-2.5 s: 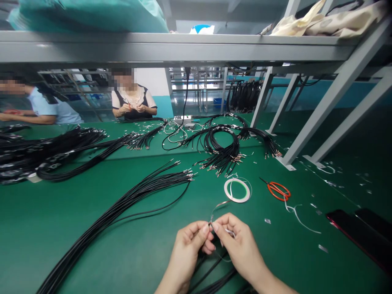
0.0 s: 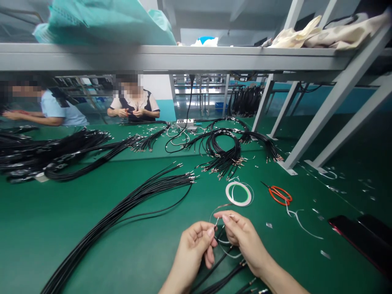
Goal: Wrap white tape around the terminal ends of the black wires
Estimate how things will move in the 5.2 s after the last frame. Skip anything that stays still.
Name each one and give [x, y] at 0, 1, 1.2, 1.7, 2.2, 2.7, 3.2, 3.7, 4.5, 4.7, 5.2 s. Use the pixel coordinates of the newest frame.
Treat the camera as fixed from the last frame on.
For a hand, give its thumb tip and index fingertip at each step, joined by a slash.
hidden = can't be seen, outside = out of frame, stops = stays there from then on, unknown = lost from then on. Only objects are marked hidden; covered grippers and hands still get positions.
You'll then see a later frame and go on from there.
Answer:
white tape strip: [220, 222] [244, 204] [241, 205] [219, 229] [216, 227] [216, 228] [218, 229] [231, 222] [223, 228] stops
black wire with metal terminal: [214, 229] [219, 231] [219, 230] hidden hidden hidden hidden [218, 235] [212, 227] [211, 225] [207, 220]
left hand: [217, 228]/[218, 232] [221, 232]/[221, 243] [225, 240]/[227, 239] [209, 231]/[212, 219] [211, 231]/[213, 231] [209, 231]/[214, 233] [210, 230]/[214, 232] [213, 235]/[214, 238] [221, 232]/[220, 239] [216, 231]/[216, 235] [222, 235]/[223, 241]
right hand: [225, 215]/[216, 218] [255, 196]/[248, 196] [250, 198]/[245, 191] [221, 227]/[215, 226] [219, 229]/[213, 227] [219, 231]/[209, 221] [218, 231]/[209, 221] [243, 204]/[239, 200] [225, 214]/[223, 216] [225, 215]/[224, 216] [224, 216]/[223, 211]

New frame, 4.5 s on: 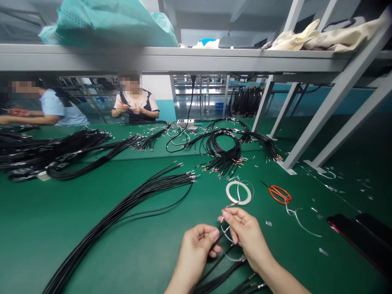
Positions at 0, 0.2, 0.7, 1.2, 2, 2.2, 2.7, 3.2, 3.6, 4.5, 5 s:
black wire with metal terminal: [213, 224] [211, 222] [208, 217] stops
black wire with metal terminal: [220, 236] [217, 231] [219, 228] [217, 225] [211, 225] [213, 225] [214, 225] [217, 228] stops
left hand: [222, 228]/[220, 236] [216, 228]/[216, 232] [223, 231]/[223, 238] [222, 228]/[221, 235] [212, 218]/[216, 224] [216, 221]/[218, 230] [220, 228]/[217, 225] [217, 231]/[219, 226] [219, 232]/[223, 226] [217, 233]/[221, 224] [218, 229]/[220, 223]
right hand: [225, 211]/[223, 214] [225, 212]/[224, 214] [224, 213]/[223, 209] [226, 211]/[225, 206] [227, 212]/[225, 215] [230, 210]/[228, 214] [224, 220]/[224, 227] [220, 227]/[223, 233] [220, 225]/[223, 232] [220, 226]/[224, 232] [220, 223]/[221, 229]

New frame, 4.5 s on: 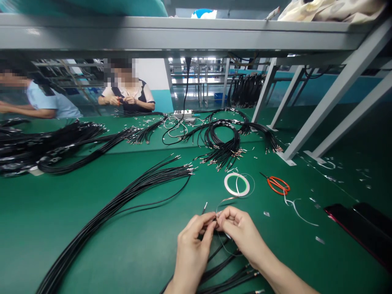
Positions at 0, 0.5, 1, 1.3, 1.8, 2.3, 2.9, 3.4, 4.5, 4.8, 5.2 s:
black wire with metal terminal: [215, 220] [215, 219] [213, 219] [213, 217] [211, 215] [209, 214] [210, 216] [212, 217] stops
left hand: [213, 225]/[218, 216] [214, 222]/[217, 216] [216, 220]/[215, 216] [215, 217]/[214, 216] [214, 217]/[211, 214] [214, 217]/[211, 217] [214, 217]/[215, 220] [214, 217]/[217, 226] [213, 218]/[214, 227] [213, 217]/[216, 230] [219, 221]/[216, 219]
right hand: [217, 218]/[220, 224] [217, 216]/[218, 222] [216, 215]/[217, 222] [215, 216]/[216, 222] [216, 215]/[215, 220] [217, 214]/[217, 221] [218, 214]/[217, 221] [216, 215]/[216, 221] [217, 217]/[213, 223] [216, 211]/[214, 217] [222, 204]/[220, 204]

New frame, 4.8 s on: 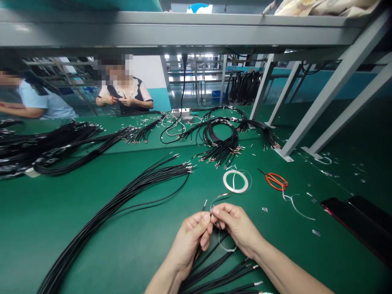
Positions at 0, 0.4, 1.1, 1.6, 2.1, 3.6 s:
white tape strip: [214, 213] [218, 220] [217, 211] [217, 212] [257, 184] hidden
black wire with metal terminal: [211, 214] [214, 213] [213, 213] [214, 216] [220, 224] hidden
long bundle of black wires: [114, 205] [114, 205] [114, 205] [114, 205] [114, 205] [86, 232]
bundle of black wires with taped ends: [220, 271] [220, 271] [220, 271] [220, 271] [220, 271] [180, 230]
left hand: [213, 213]/[215, 226] [218, 217]/[216, 215] [215, 216]/[214, 217] [217, 218]/[217, 224] [228, 238]/[227, 223] [95, 231]/[97, 226]
right hand: [216, 207]/[214, 213] [221, 201]/[220, 201] [215, 208]/[215, 214] [215, 209]/[217, 219] [263, 172]/[268, 166] [175, 257]/[164, 231]

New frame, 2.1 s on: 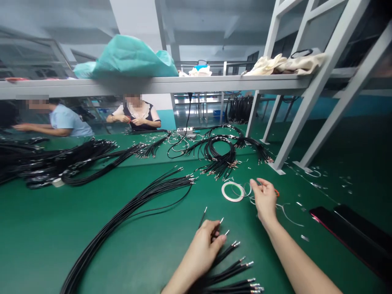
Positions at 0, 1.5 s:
long bundle of black wires: [127, 211] [105, 235]
bundle of black wires with taped ends: [224, 273] [184, 237]
left hand: [225, 235]/[225, 225] [111, 234]/[113, 230]
right hand: [253, 181]/[259, 177] [179, 260]/[170, 235]

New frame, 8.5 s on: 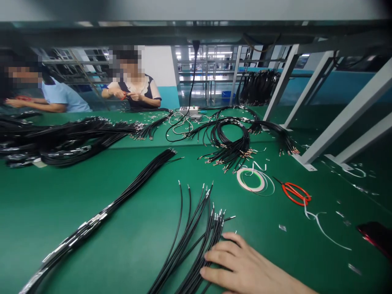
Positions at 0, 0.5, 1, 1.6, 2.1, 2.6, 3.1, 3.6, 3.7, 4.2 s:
bundle of black wires with taped ends: [199, 249] [194, 264] [186, 265] [199, 237] [190, 247] [186, 257] [179, 267] stops
orange-handled scissors: [294, 192] [294, 192] [294, 192] [294, 192] [299, 201] [263, 226] [261, 237] [256, 238] stops
right hand: outside/[202, 272] [236, 264]/[221, 259] [242, 215]/[236, 218] [314, 194]/[311, 197] [294, 195]/[291, 185] [247, 215]/[251, 204] [246, 221]/[247, 214] [238, 226]/[243, 215] stops

